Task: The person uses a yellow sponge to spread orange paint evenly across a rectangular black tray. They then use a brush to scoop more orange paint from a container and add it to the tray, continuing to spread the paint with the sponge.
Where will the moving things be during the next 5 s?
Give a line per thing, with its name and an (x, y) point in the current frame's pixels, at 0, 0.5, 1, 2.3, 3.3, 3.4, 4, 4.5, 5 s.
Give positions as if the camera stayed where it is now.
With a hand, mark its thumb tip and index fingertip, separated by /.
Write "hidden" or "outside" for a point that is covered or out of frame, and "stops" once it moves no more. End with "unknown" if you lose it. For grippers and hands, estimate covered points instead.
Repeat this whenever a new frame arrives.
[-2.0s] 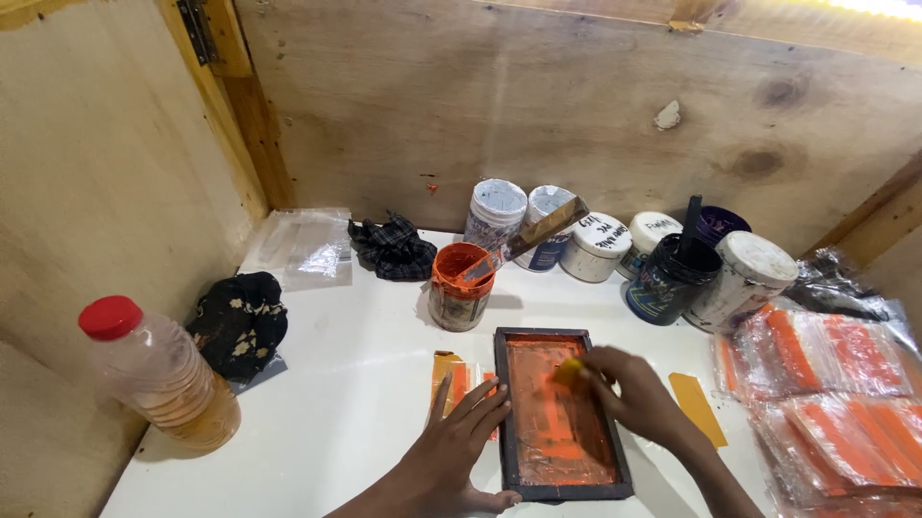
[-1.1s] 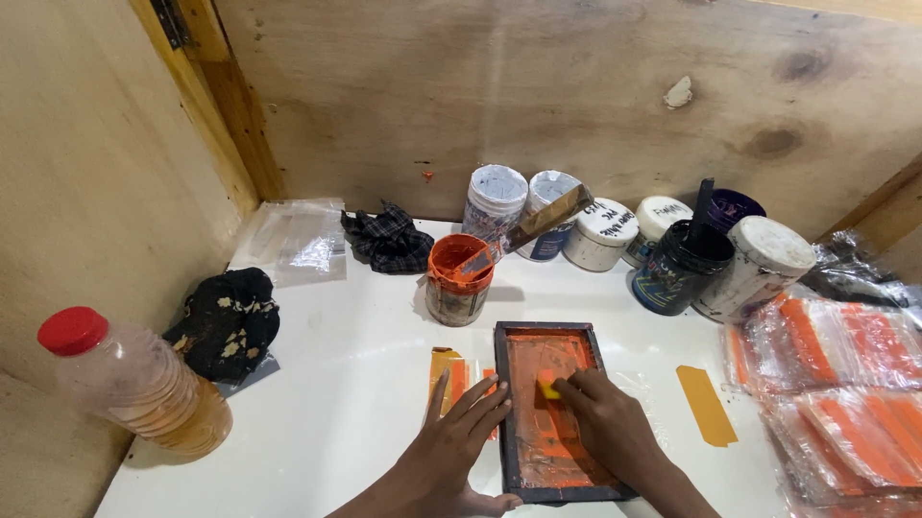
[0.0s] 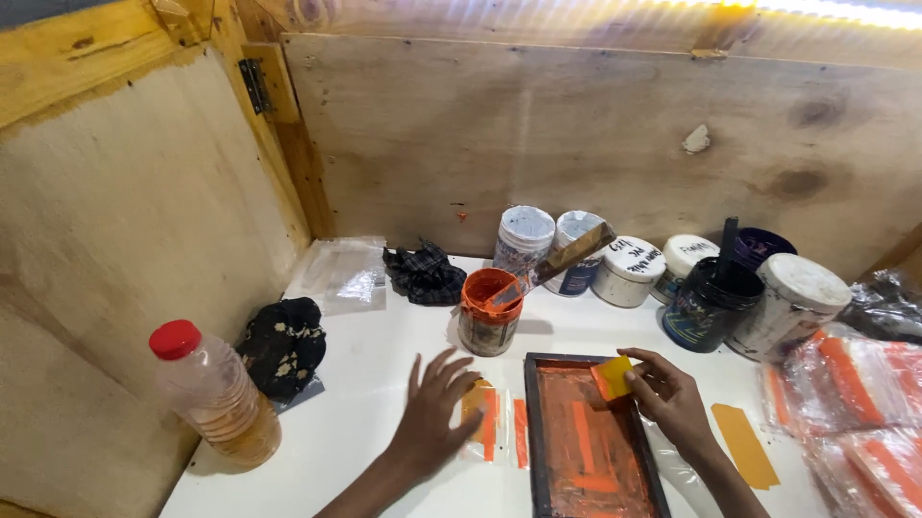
left hand: (481, 410)/(480, 382) (462, 398)/(472, 385) (467, 398)/(474, 389) (468, 410)/(453, 362) (468, 412)/(451, 363) (468, 411)/(452, 364) (469, 412)/(452, 364) (469, 413)/(451, 364) (468, 413)/(461, 394)
right hand: (628, 371)/(617, 353) (624, 381)/(622, 363) (625, 382)/(622, 363) (621, 411)/(612, 370) stops

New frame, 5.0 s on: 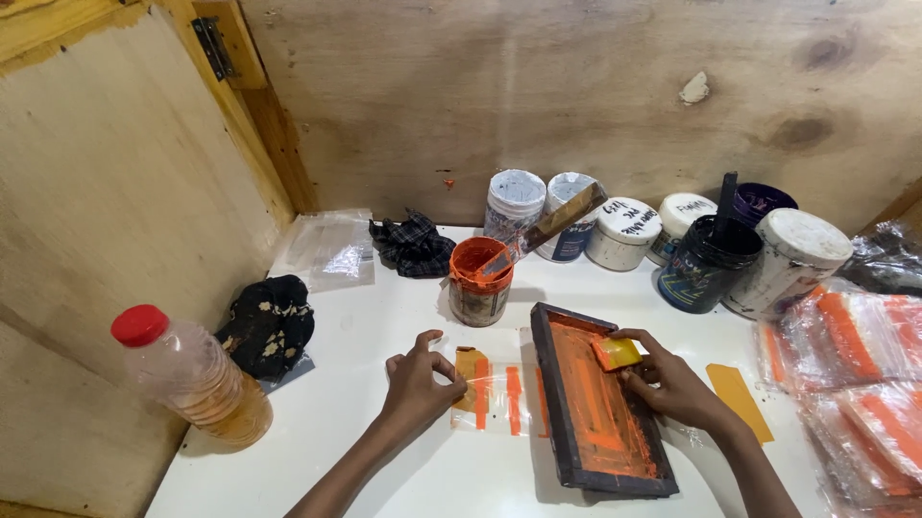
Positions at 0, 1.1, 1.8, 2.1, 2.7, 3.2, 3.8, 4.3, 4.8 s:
yellow sponge squeegee: (617, 353) (636, 349) (629, 353) (630, 354) (626, 353) (627, 346) (608, 338) (597, 335) (592, 343)
left hand: (461, 384)/(454, 366) (458, 368)/(432, 336) (421, 329)/(401, 303) (408, 272)/(394, 233) (423, 265)/(423, 254) (399, 276)/(392, 242) (573, 485)/(555, 409) stops
right hand: (622, 373)/(610, 338) (650, 370)/(633, 335) (639, 374)/(624, 339) (638, 374)/(625, 339) (640, 354)/(639, 325) (642, 344)/(643, 319) (627, 339)/(624, 319) (615, 340)/(613, 322) (616, 355)/(597, 330)

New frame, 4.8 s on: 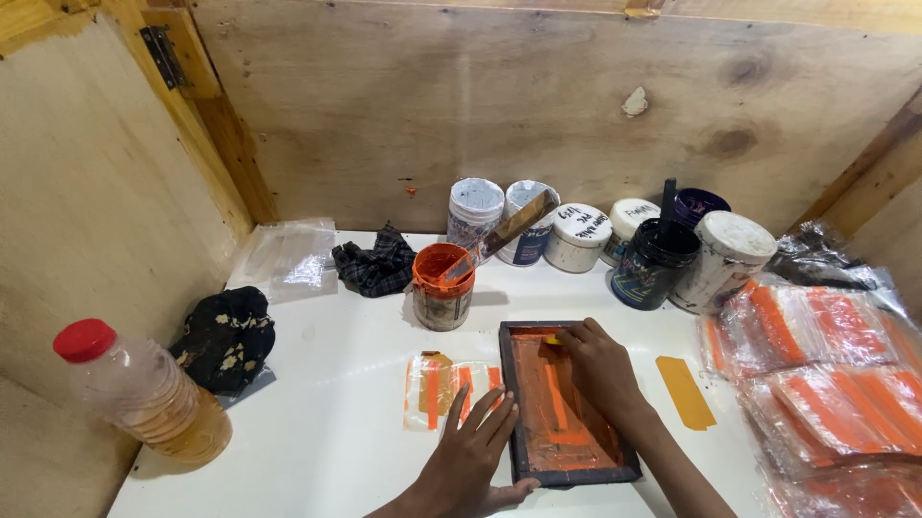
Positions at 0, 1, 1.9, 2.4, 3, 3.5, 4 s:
yellow sponge squeegee: (553, 342) (549, 376) (560, 429) (575, 335) (584, 336) (559, 344) (537, 369)
right hand: (575, 353)/(557, 331) (568, 397)/(555, 372) (588, 453)/(565, 420) (580, 336)/(583, 320) (580, 340)/(587, 327) (558, 348)/(560, 338) (550, 376)/(538, 360)

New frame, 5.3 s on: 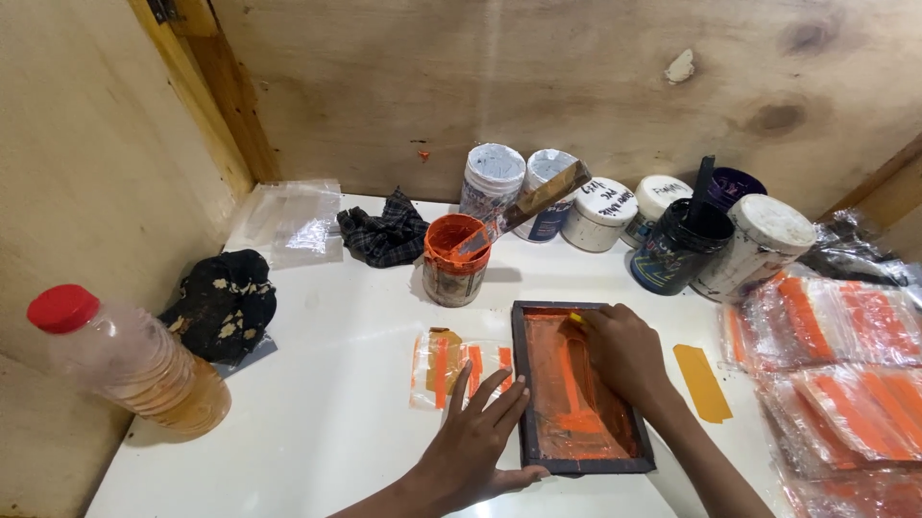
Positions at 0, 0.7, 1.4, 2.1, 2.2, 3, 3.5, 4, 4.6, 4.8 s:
yellow sponge squeegee: (575, 319) (565, 363) (584, 414) (605, 337) (605, 339) (604, 345) (607, 345) (609, 345) (647, 325) (643, 323)
black rectangular screen tray: (579, 387) (576, 386) (579, 392) (583, 386) (584, 386) (583, 386) (587, 386) (592, 385) (641, 350) (628, 356)
clear plastic sheet with orange stripes: (462, 371) (462, 371) (462, 371) (469, 377) (469, 376) (469, 375) (471, 373) (472, 374) (485, 378) (474, 375)
left hand: (547, 474)/(526, 393) (549, 472)/(528, 391) (551, 481)/(527, 391) (424, 332)/(415, 310) (430, 342)/(418, 313) (426, 366)/(414, 310) (433, 369)/(403, 312) (432, 369)/(401, 312) (415, 365)/(395, 313) (409, 360)/(388, 314)
right hand: (582, 324)/(579, 317) (593, 383)/(573, 361) (607, 426)/(589, 421) (617, 336)/(614, 322) (617, 336)/(614, 321) (612, 365)/(604, 331) (618, 367)/(605, 330) (623, 366)/(607, 329) (650, 344)/(640, 311) (652, 343)/(644, 314)

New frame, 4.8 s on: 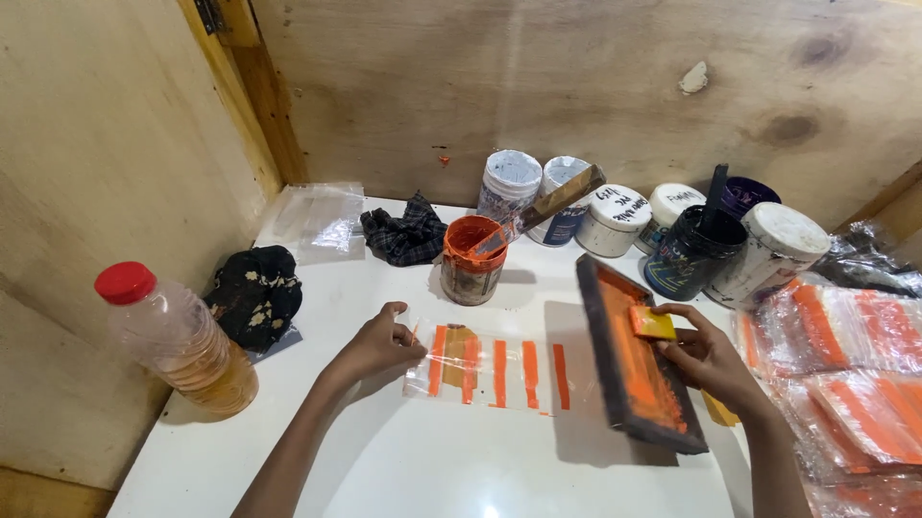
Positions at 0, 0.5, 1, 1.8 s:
yellow sponge squeegee: (653, 324) (632, 341) (627, 344) (624, 346)
black rectangular screen tray: (638, 355) (608, 380) (603, 385) (602, 388)
left hand: (425, 352)/(405, 308) (423, 359)/(401, 310) (425, 358)/(404, 312) (390, 292)/(378, 272)
right hand: (662, 343)/(654, 315) (650, 361)/(636, 333) (644, 365)/(631, 336) (627, 363)/(627, 331)

